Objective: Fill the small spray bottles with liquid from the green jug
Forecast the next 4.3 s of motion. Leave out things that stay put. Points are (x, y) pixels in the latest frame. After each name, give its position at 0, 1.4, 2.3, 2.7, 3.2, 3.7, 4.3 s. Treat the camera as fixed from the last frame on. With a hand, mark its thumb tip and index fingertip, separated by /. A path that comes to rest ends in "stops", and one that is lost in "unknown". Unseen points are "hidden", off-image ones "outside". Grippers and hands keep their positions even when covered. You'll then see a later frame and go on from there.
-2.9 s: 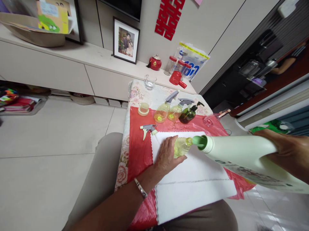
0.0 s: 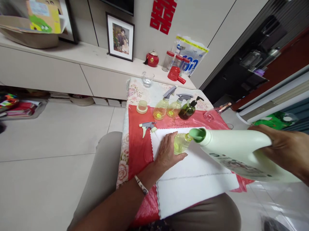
pale green detergent jug: (242, 153) (203, 123) stops
yellow ribbed spray bottle: (181, 143) (192, 159) (159, 172) (181, 155) (182, 154) (182, 156) (189, 160)
grey and green spray trigger head: (147, 127) (147, 127) (154, 122) (260, 123) (282, 130) (200, 143) (198, 145)
left hand: (184, 154)/(178, 132) (196, 179)/(190, 144) (163, 193)/(157, 157) (183, 172)/(177, 145) (183, 167)/(179, 143) (186, 171)/(180, 142) (192, 156)/(192, 144)
right hand: (259, 147)/(249, 135) (216, 136)/(225, 130) (156, 124)/(159, 123) (245, 135)/(239, 131) (256, 141)/(250, 139) (195, 151)/(191, 143) (191, 153)/(191, 144)

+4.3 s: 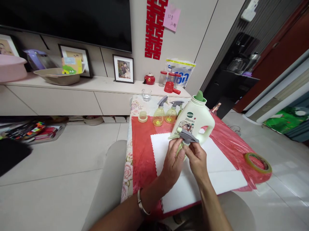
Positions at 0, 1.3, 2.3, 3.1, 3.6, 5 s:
yellow ribbed spray bottle: (182, 152) (184, 156) (181, 152) (178, 149) (179, 148) (243, 132)
grey and green spray trigger head: (187, 137) (187, 136) (188, 137) (188, 140) (189, 141) (271, 122)
left hand: (183, 147)/(183, 138) (178, 143)/(181, 139) (183, 144)/(180, 138) (184, 146)/(179, 139) (183, 147)/(181, 140) (173, 144)/(172, 139)
right hand: (183, 145)/(183, 140) (183, 145)/(183, 139) (186, 146)/(183, 139) (182, 147)/(183, 142) (185, 149)/(181, 143) (225, 142)/(240, 135)

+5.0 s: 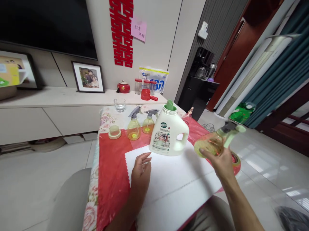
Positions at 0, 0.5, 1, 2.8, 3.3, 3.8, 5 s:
yellow ribbed spray bottle: (209, 145) (197, 127) (193, 121) stops
grey and green spray trigger head: (231, 128) (206, 118) (198, 114) stops
dark green pump bottle: hidden hidden hidden (159, 122) (168, 115) (209, 146) (152, 160)
left hand: (151, 161)/(149, 154) (151, 161)/(153, 156) (151, 162)/(153, 157) (156, 170)/(161, 160) (153, 169)/(159, 160) (156, 168)/(162, 162) (157, 167)/(146, 150)

